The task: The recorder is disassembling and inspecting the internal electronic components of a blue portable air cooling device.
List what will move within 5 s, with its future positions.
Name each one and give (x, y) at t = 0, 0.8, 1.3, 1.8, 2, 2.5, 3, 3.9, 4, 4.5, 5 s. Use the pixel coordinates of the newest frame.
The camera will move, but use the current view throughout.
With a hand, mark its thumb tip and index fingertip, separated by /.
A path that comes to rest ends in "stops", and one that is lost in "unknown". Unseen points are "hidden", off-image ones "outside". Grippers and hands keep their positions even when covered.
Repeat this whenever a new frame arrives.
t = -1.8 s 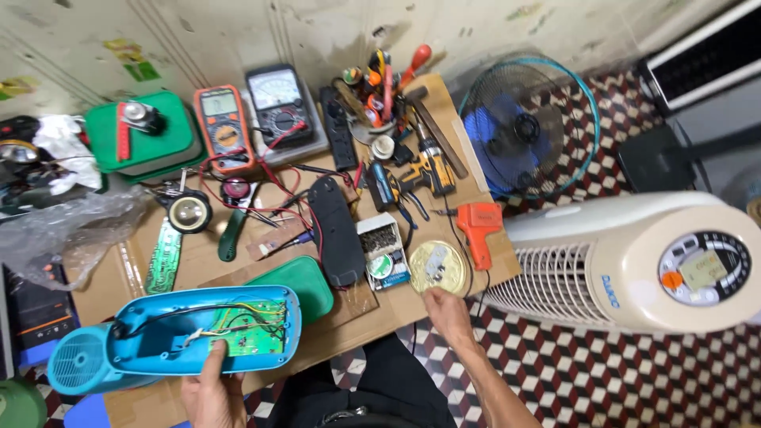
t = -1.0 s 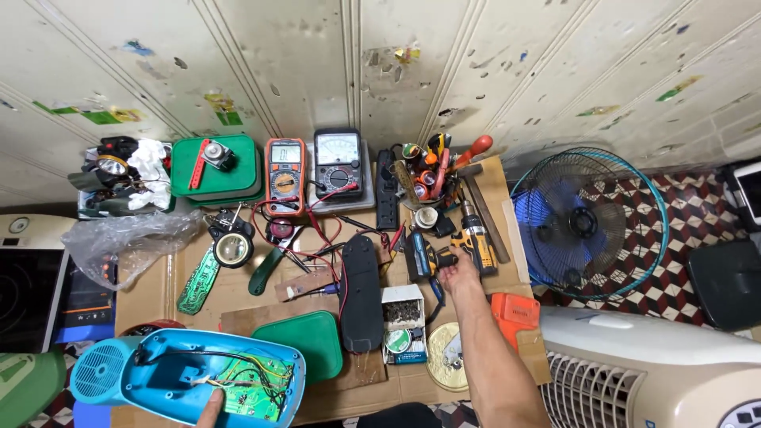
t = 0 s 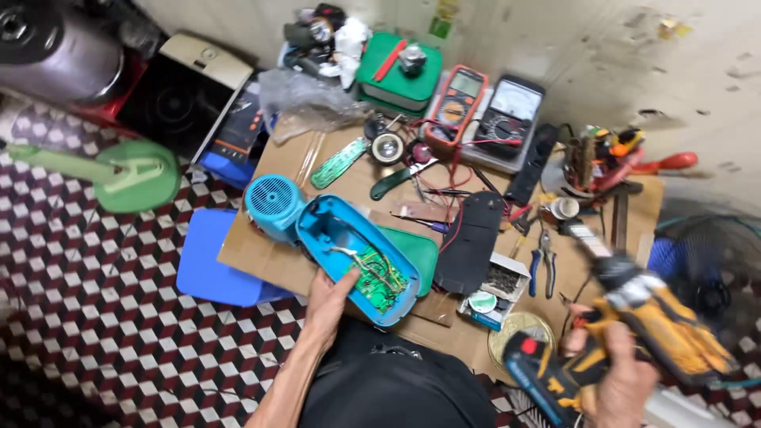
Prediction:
yellow and black cordless drill: (642, 333) (454, 312) (443, 310) (409, 332) (411, 322) (414, 325) (418, 323) (454, 344) (453, 344) (437, 349) (437, 342)
green and white circuit board: (377, 278) (368, 291) (369, 290) (367, 292) (369, 291) (368, 292) (368, 292) (370, 286) (369, 286) (369, 283) (372, 280)
left hand: (354, 270)/(351, 258) (352, 286)/(349, 270) (353, 287)/(350, 272) (353, 286)/(348, 271) (355, 286)/(349, 269) (357, 287)/(349, 268) (356, 287)/(348, 267) (351, 281)/(347, 269) (352, 282)/(347, 270) (351, 279)/(346, 266) (352, 276)/(347, 262)
right hand: (621, 326)/(593, 314) (447, 334)/(449, 310) (438, 334)/(439, 307) (416, 355)/(417, 288) (412, 347)/(414, 292) (415, 351)/(416, 312) (418, 351)/(419, 308) (447, 376)/(449, 347) (443, 374)/(448, 351) (443, 377)/(442, 341) (435, 371)/(436, 315)

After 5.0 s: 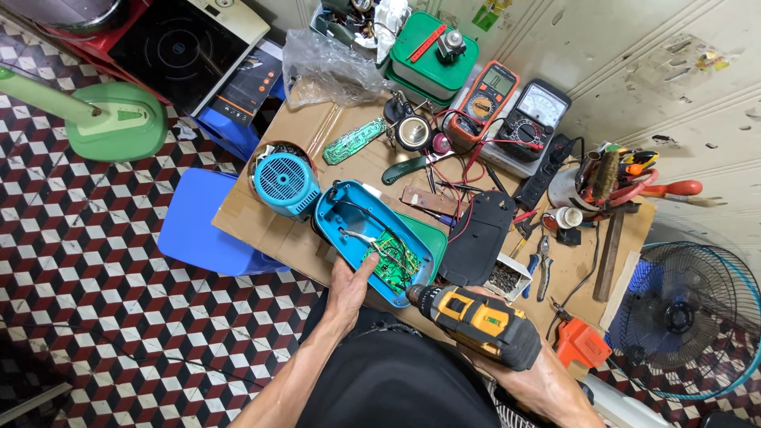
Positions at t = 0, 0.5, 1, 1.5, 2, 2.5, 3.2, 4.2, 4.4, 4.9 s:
blue plastic fan housing: (356, 228) (353, 226) (353, 225) (353, 225) (352, 220) (348, 214) (353, 217) (348, 220) stops
yellow and black cordless drill: (485, 327) (489, 325) (526, 313) (514, 298) (619, 313) (606, 322) (592, 291) (593, 299) stops
green and white circuit board: (394, 262) (393, 259) (391, 260) (393, 260) (395, 255) (393, 249) (396, 250) (386, 249) (383, 250) (370, 255)
right hand: (464, 355)/(466, 301) (468, 353)/(471, 309) (491, 336)/(494, 313) (484, 317)/(487, 315) (575, 317)/(575, 307) (616, 308)/(600, 301) (584, 298)/(584, 297) (404, 281)/(402, 272) (398, 278)/(400, 272) (375, 257)/(365, 241)

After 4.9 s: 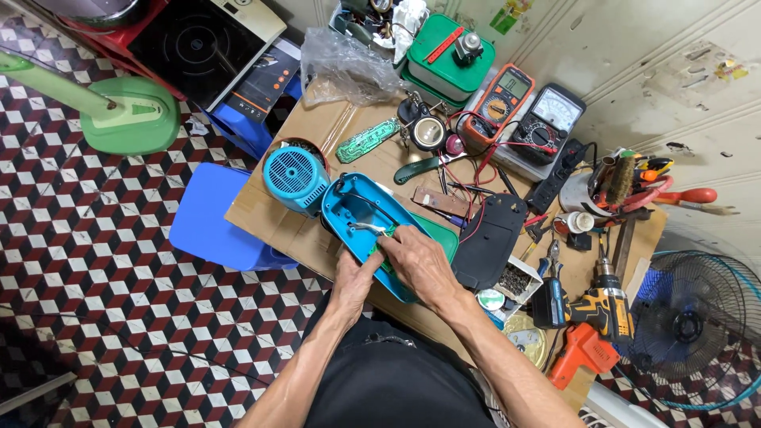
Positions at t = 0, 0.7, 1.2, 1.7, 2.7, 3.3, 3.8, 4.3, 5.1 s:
blue plastic fan housing: (360, 221) (360, 213) (378, 216) (385, 212) (380, 230) stops
yellow and black cordless drill: (604, 310) (604, 310) (604, 310) (604, 310) (646, 359) (532, 297) (530, 294) stops
green and white circuit board: (385, 254) (400, 256) (411, 257) stops
left hand: (381, 253)/(380, 248) (378, 250)/(375, 239) (393, 252)/(387, 238) (400, 246)/(395, 231) (404, 255)/(399, 243) stops
right hand: (391, 256)/(382, 240) (392, 255)/(397, 249) (529, 330)/(523, 330) (574, 337)/(563, 335) (606, 345)/(605, 334) (508, 309)/(508, 304) (503, 307)/(502, 300) stops

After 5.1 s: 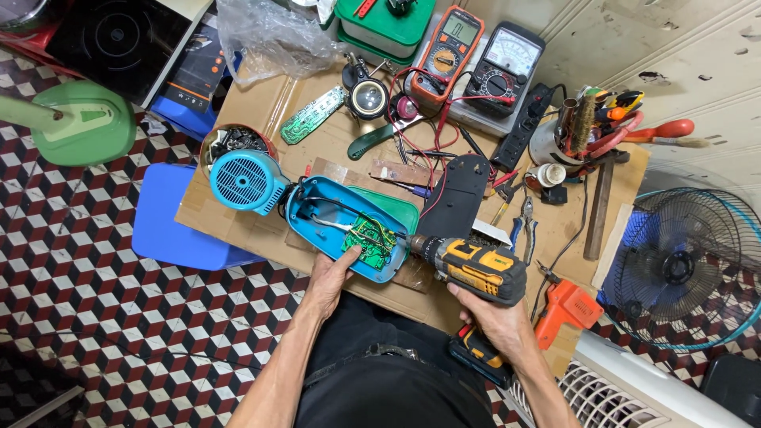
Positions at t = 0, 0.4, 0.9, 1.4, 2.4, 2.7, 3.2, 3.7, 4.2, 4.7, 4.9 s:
blue plastic fan housing: (327, 220) (326, 219) (325, 220) (330, 212) (329, 212) (328, 209) (333, 207) (336, 210) (313, 210) (309, 222) (308, 223)
yellow and black cordless drill: (480, 271) (481, 260) (482, 263) (599, 310) (568, 258) stops
green and white circuit board: (369, 241) (369, 241) (368, 242) (368, 237) (371, 236) (370, 235) (371, 234) (375, 235) (362, 235) (375, 231) (381, 227)
left hand: (357, 248)/(353, 233) (357, 248)/(354, 234) (357, 248)/(356, 236) (354, 244)/(353, 231) (358, 242)/(362, 234) (360, 244)/(363, 237) (363, 243)/(361, 232) (360, 241)/(358, 228) (354, 246)/(356, 236) (354, 256)/(355, 246) (355, 259)/(358, 249)
right hand: (452, 289)/(455, 284) (452, 277)/(453, 275) (453, 279)/(454, 277) (580, 300)/(567, 291) (431, 240)/(429, 231) (394, 227)/(392, 216) (397, 229)/(396, 222) (494, 305)/(500, 302) (362, 266)/(372, 211) (374, 252)/(382, 216) (397, 210)/(385, 211)

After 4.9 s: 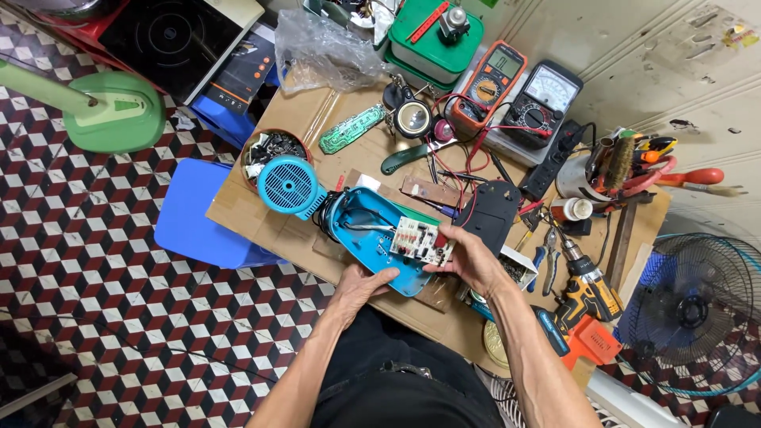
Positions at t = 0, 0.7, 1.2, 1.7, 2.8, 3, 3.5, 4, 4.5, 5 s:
green and white circuit board: (422, 241) (420, 251) (417, 254) (432, 256) (423, 230) (421, 233) (427, 232) (442, 217) (443, 205) (445, 204)
left hand: (394, 270)/(392, 261) (381, 277)/(378, 293) (399, 272)/(403, 261) (427, 287)/(425, 270) (394, 228)/(402, 221) (392, 224)/(398, 221) (397, 221)/(403, 222) (421, 206)/(427, 209) (432, 216)/(436, 199) (432, 216)/(421, 186)
right hand: (443, 227)/(425, 227) (457, 234)/(422, 241) (454, 252)/(423, 259) (450, 247)/(435, 235) (448, 253)/(449, 221) (449, 253)/(449, 226) (455, 247)/(453, 228) (465, 234)/(465, 219) (463, 225)/(464, 212) (464, 224)/(466, 210)

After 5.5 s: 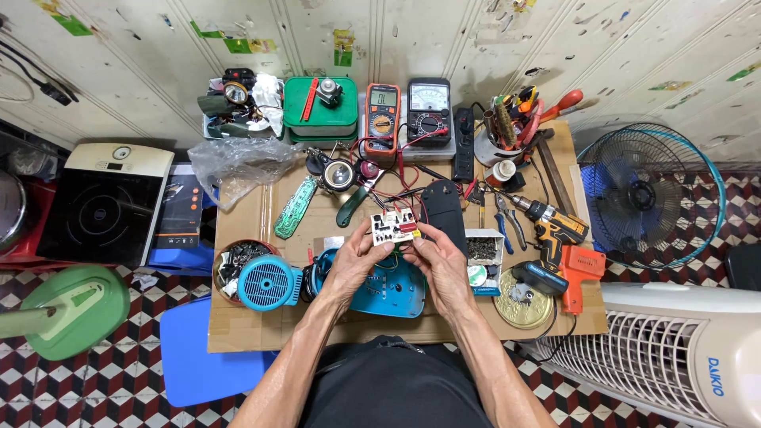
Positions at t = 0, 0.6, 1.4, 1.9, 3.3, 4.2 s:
green and white circuit board: (395, 227) (392, 228) (385, 227) (352, 241) (371, 242) (370, 247)
left hand: (391, 246)/(375, 217) (390, 247)/(386, 223) (381, 240)/(369, 221) (350, 261)/(327, 245) (375, 261)/(347, 247) (370, 264)/(345, 249)
right hand: (419, 239)/(415, 225) (415, 243)/(412, 230) (482, 218)/(469, 222) (575, 124)/(563, 126) (518, 82)/(515, 77) (492, 135)/(510, 111)

